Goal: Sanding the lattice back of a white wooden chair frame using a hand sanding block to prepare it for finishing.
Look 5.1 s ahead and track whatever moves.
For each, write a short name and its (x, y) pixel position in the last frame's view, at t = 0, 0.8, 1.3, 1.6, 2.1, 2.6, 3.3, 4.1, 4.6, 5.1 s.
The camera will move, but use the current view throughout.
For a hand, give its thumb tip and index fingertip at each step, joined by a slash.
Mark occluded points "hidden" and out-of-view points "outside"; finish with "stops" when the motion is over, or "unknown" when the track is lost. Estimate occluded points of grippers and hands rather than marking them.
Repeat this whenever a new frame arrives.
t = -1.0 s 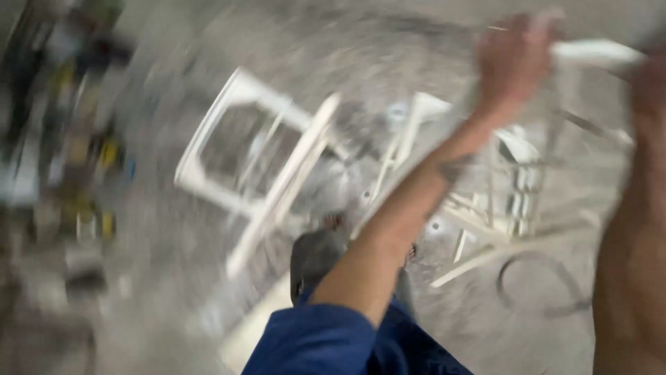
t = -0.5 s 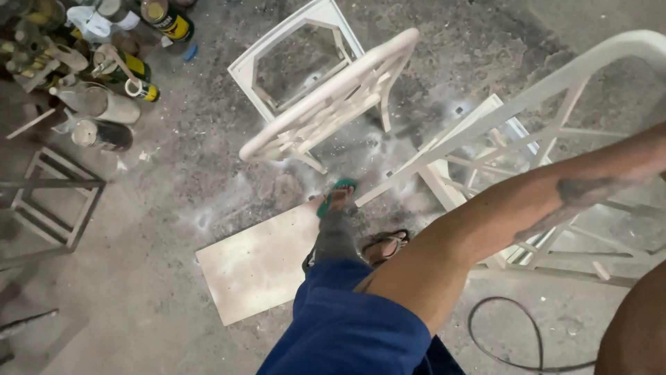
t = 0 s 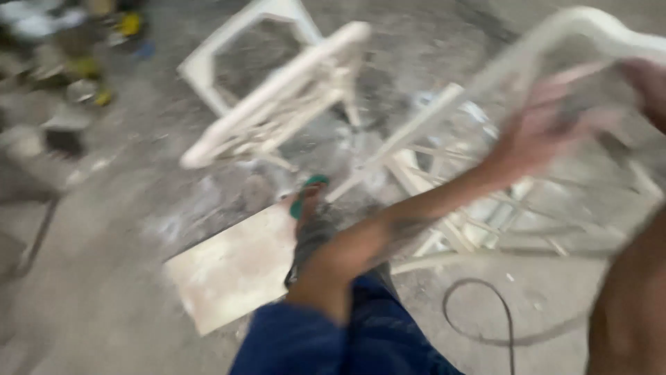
white lattice-back chair frame: (510, 193) (522, 173) (514, 165) (508, 160) (499, 158) (503, 162) (504, 166) (512, 165) stops
small grey sanding block: (578, 104) (480, 114) (483, 110) (488, 99) (472, 111) (480, 115) (471, 121) (458, 128) (483, 105) (479, 112)
left hand: (572, 130)/(576, 93) (483, 114)/(483, 98) (476, 114)/(477, 103) (490, 120)/(486, 97) (477, 134)/(471, 106) (482, 145)/(475, 104) (474, 145)/(462, 108) (464, 127)/(465, 126) (497, 111)/(475, 108) (497, 111)/(478, 111)
right hand: (623, 93)/(614, 89) (632, 60)/(662, 57) (615, 64)/(647, 58) (606, 66)/(639, 55) (608, 66)/(630, 64) (608, 71)/(641, 71) (616, 69)/(651, 66) (606, 66)/outside (607, 67)/(665, 75) (606, 62)/(662, 69)

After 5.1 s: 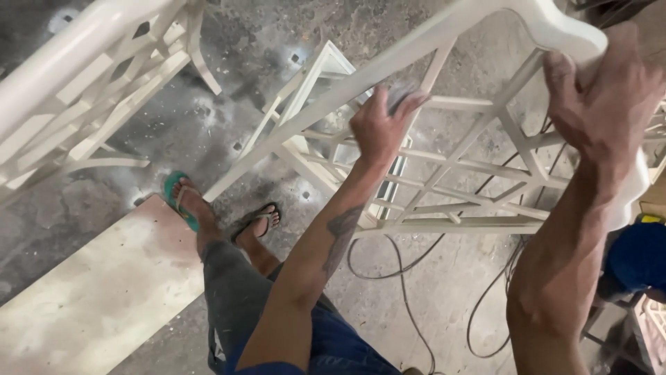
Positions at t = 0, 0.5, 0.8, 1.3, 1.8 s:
small grey sanding block: (401, 98) (386, 110) (380, 113) (379, 104) (376, 113)
left hand: (424, 99)/(399, 96) (416, 104)/(388, 103) (400, 114)/(380, 111) (397, 110)/(377, 118) (389, 121)/(369, 117)
right hand: (549, 49)/(589, 59) (552, 45)/(590, 37) (557, 46)/(590, 28) (555, 42)/(572, 41) (552, 51)/(575, 31)

